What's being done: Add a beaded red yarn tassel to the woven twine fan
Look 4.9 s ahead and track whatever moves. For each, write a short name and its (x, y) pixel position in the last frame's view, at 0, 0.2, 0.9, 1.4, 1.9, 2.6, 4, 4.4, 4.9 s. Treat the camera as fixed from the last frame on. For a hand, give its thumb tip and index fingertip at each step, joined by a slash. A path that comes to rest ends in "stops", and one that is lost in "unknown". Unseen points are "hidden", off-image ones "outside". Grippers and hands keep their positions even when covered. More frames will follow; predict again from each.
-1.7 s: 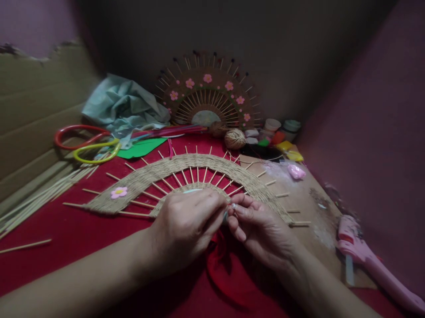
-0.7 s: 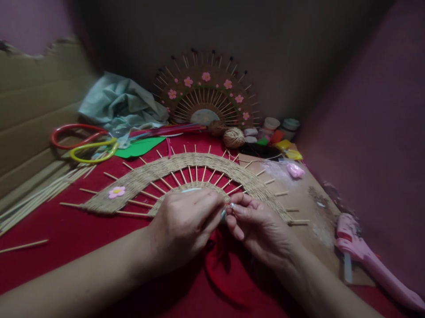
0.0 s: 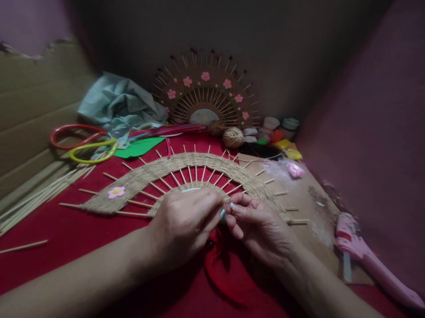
red yarn tassel with beads: (212, 260) (212, 260) (212, 260) (212, 260) (212, 260) (213, 261) (222, 292) (210, 287) (200, 281)
left hand: (223, 209)/(227, 212) (223, 211)/(225, 214) (224, 212)/(225, 215) (227, 211)/(228, 216) (226, 210)/(227, 213) (229, 215)/(228, 216) (250, 236)/(241, 244) (237, 214)/(240, 221) (221, 193)/(225, 198)
right hand: (232, 207)/(232, 203) (231, 209)/(233, 205) (231, 209)/(233, 203) (231, 208)/(233, 205) (228, 208)/(232, 207) (229, 206)/(231, 216) (250, 211)/(253, 218) (247, 207)/(249, 211) unknown

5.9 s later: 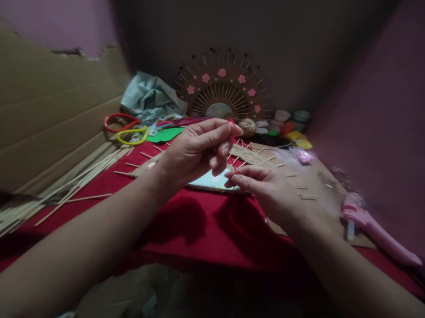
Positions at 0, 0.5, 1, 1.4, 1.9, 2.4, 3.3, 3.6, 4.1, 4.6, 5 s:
red yarn tassel with beads: (235, 181) (224, 210) (220, 200) (230, 184) (243, 181) (247, 202) (216, 212) (219, 199) (216, 200) hidden hidden
left hand: (233, 127)/(241, 134) (208, 110)/(224, 112) (204, 110)/(226, 110) (179, 91)/(197, 83) (183, 106)/(189, 103) (208, 135)/(211, 136) (211, 160)/(210, 165) (212, 170)/(210, 175) (214, 167)/(216, 172) (213, 173)/(222, 174) (216, 176)/(219, 176)
right hand: (230, 175)/(228, 176) (230, 185)/(221, 180) (216, 198)/(211, 175) (221, 190)/(220, 195) (259, 203)/(255, 213) (280, 215)/(285, 231) (227, 204)/(226, 213) (232, 199)/(227, 206) (223, 142)/(220, 149) (182, 127)/(180, 131) (166, 139)/(166, 134)

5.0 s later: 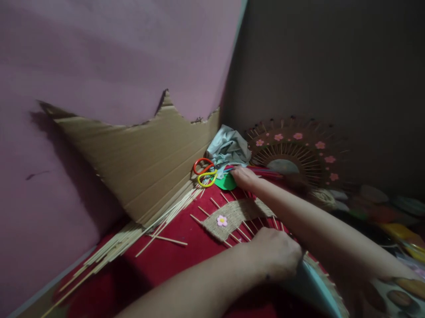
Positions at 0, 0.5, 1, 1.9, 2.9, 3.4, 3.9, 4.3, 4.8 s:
left hand: (296, 265)/(294, 260) (296, 266)/(293, 264) (297, 267)/(298, 266) (300, 271)/(300, 274) (298, 267)/(297, 270) (297, 261)/(298, 262) (296, 261)/(298, 264) stops
right hand: (230, 182)/(229, 176) (230, 174)/(230, 169) (239, 182)/(228, 176) unknown

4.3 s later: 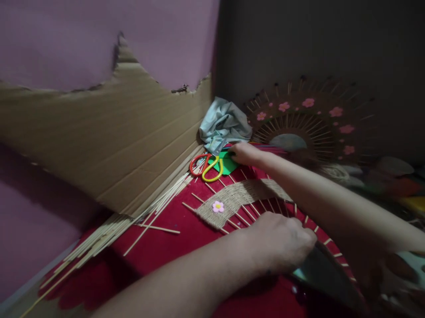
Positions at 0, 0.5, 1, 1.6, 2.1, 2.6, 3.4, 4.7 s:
red yarn tassel with beads: (303, 294) (304, 294) (303, 292) (300, 280) (301, 287) stops
scissors with red and yellow handles: (211, 164) (211, 164) (211, 164) (211, 164) (211, 164) (211, 164) (211, 164) (207, 149)
larger green paper sheet: hidden hidden (256, 147) (322, 138) (390, 205) (392, 198) (258, 173) (229, 161)
left hand: (303, 246)/(304, 246) (305, 246)/(305, 247) (303, 245)/(303, 245) (307, 215)/(297, 221) (238, 155)/(234, 147) unknown
right hand: (235, 156)/(231, 157) (233, 158)/(232, 159) (283, 146)/(272, 146) (358, 155)/(353, 147) outside/(408, 233) outside/(404, 225) (278, 168)/(269, 168) (247, 165)/(241, 166)

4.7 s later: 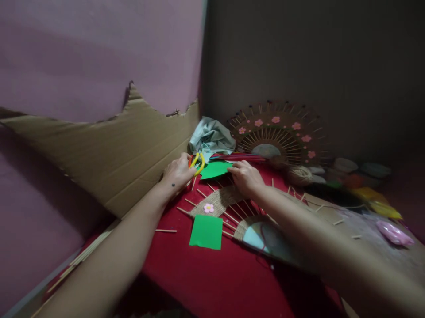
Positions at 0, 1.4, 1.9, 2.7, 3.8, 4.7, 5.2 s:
scissors with red and yellow handles: (197, 161) (200, 163) (206, 174) hidden (276, 192) (258, 192) (273, 219)
small green paper square: (207, 232) (207, 232) (207, 232) (270, 212) (321, 211) (344, 211) (377, 210)
left hand: (194, 169)/(190, 160) (194, 170)/(192, 161) (200, 177)/(200, 170) unknown
right hand: (231, 172)/(227, 174) (213, 175)/(211, 170) (223, 188)/(225, 192) (275, 219)/(274, 217) (332, 226)/(331, 221) (344, 215)/(332, 213) (369, 214)/(355, 207)

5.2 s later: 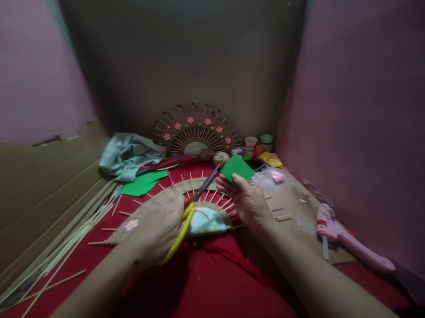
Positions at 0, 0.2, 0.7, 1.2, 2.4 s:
scissors with red and yellow handles: (191, 208) (195, 209) (197, 210) (198, 210) (200, 216)
small green paper square: (237, 170) (232, 174) (229, 179) (229, 180) (231, 185)
left hand: (194, 218)/(187, 216) (197, 219)/(190, 220) (198, 218)/(188, 221) (195, 230)/(189, 226) (194, 239)/(195, 226)
right hand: (232, 175)/(230, 174) (226, 180)/(226, 176) (223, 183)/(223, 180) (223, 185)/(223, 181) (228, 180)/(229, 176)

